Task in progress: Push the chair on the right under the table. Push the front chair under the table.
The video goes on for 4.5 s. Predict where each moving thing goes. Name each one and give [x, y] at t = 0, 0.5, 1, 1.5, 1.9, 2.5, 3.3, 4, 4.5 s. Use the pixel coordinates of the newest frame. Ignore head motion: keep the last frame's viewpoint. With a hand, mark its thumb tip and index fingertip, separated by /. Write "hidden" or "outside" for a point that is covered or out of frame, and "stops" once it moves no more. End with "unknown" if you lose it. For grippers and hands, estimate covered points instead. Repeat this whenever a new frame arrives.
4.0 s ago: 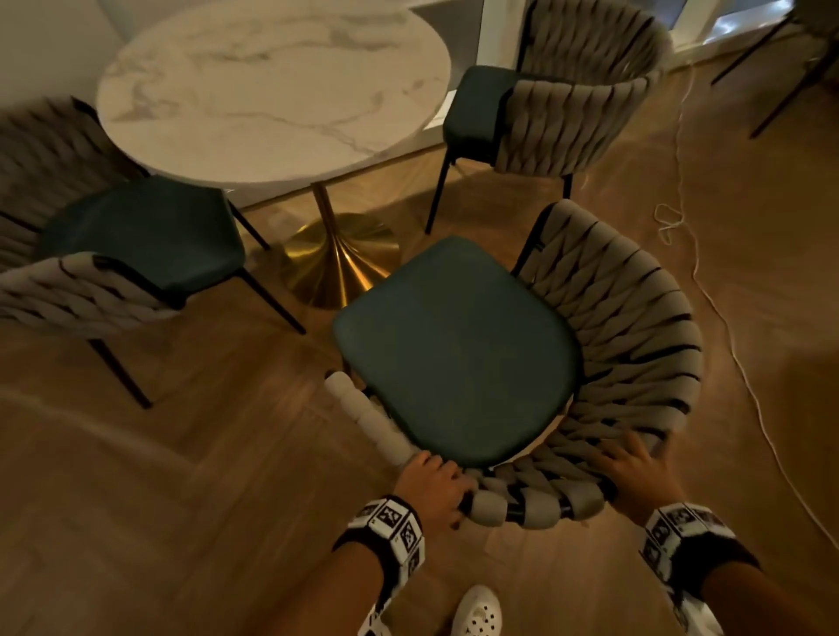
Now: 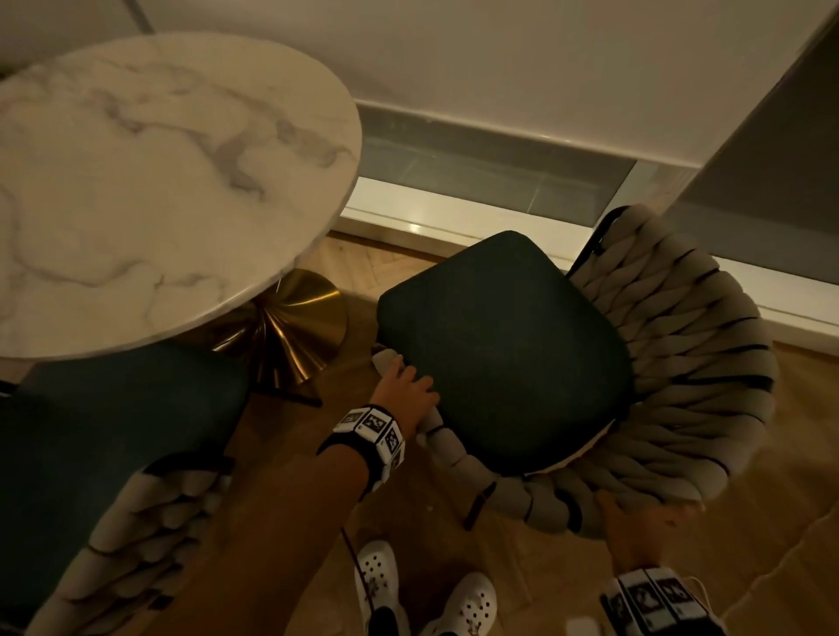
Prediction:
woven grey chair with green seat: [111, 479] [111, 479] [111, 479] [111, 479] [111, 479] [111, 479] [111, 479] [121, 474] [160, 492]
woven grey chair with green seat: [570, 367] [521, 325] [503, 296] [496, 290] [481, 278] [464, 271] [429, 291] stops
left hand: [412, 424]/[433, 393] [446, 444]/[443, 406] [448, 409]/[451, 371] [409, 389]/[411, 369] [403, 376]/[405, 359] [379, 365]/[383, 347] [189, 464]/[189, 406] outside outside

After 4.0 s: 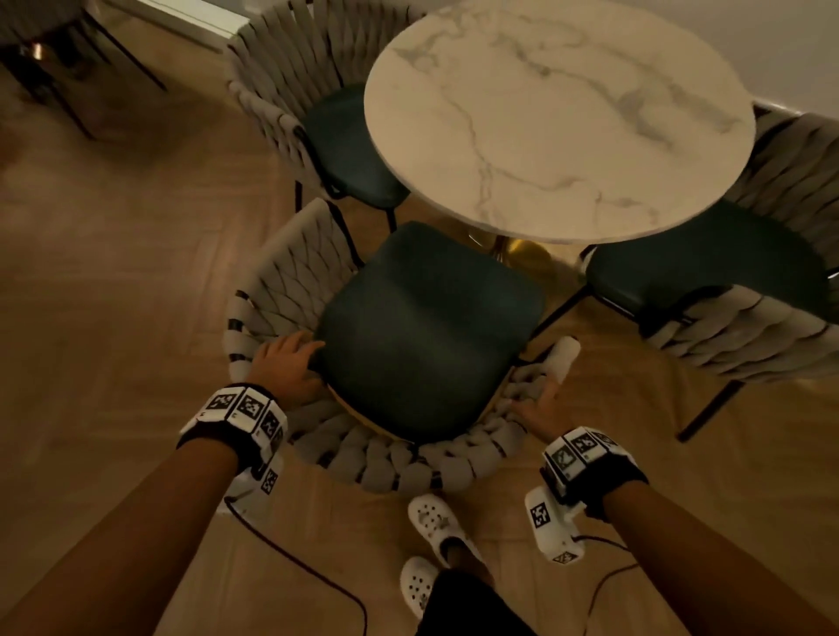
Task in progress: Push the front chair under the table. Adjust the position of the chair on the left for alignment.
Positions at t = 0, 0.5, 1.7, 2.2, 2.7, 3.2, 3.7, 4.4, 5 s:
woven grey chair with green seat: [328, 111] [328, 111] [328, 111] [328, 111] [328, 111] [328, 111] [328, 111] [328, 111] [331, 87]
woven grey chair with green seat: [400, 351] [409, 366] [409, 336] [418, 334] [420, 333] [436, 341] [407, 314] stops
left hand: [324, 376]/[322, 338] [284, 324]/[296, 294] [233, 387]/[269, 379] [286, 363]/[313, 360] [287, 361]/[311, 357] [162, 315]/[206, 293] [91, 203]/[122, 192] [150, 57]/[183, 46] [236, 6]/[256, 7]
right hand: [509, 403]/[544, 379] [497, 407]/[519, 385] [317, 420]/[329, 397] [329, 421]/[342, 399] [316, 424]/[342, 395] [279, 401]/[329, 374] [222, 243]/[251, 233] [202, 69]/[226, 55] [218, 36]/[250, 36]

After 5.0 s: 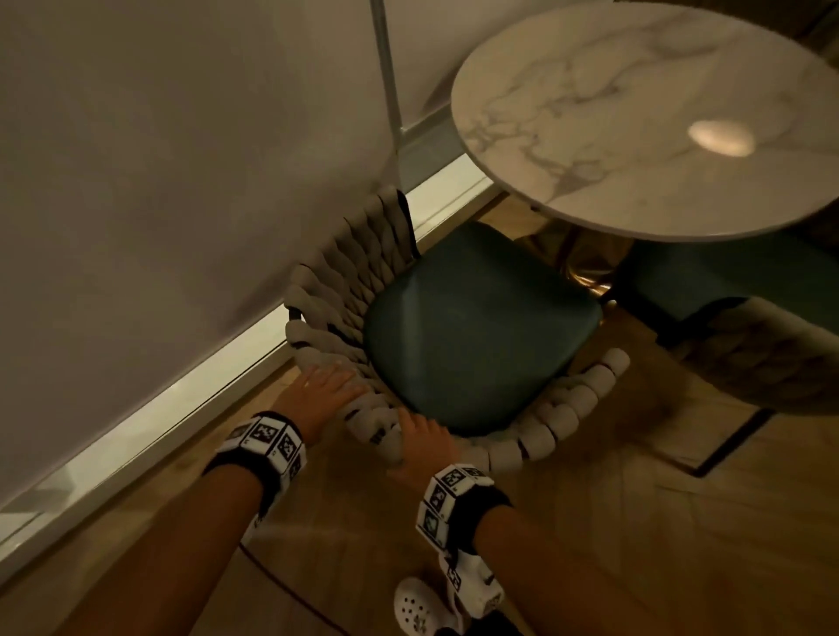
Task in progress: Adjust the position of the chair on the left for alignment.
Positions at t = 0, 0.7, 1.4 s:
left hand: [350, 416]/[368, 377] [306, 437]/[323, 414] [339, 364]/[354, 355]
right hand: [389, 471]/[401, 410] [371, 488]/[381, 452] [387, 423]/[391, 397]

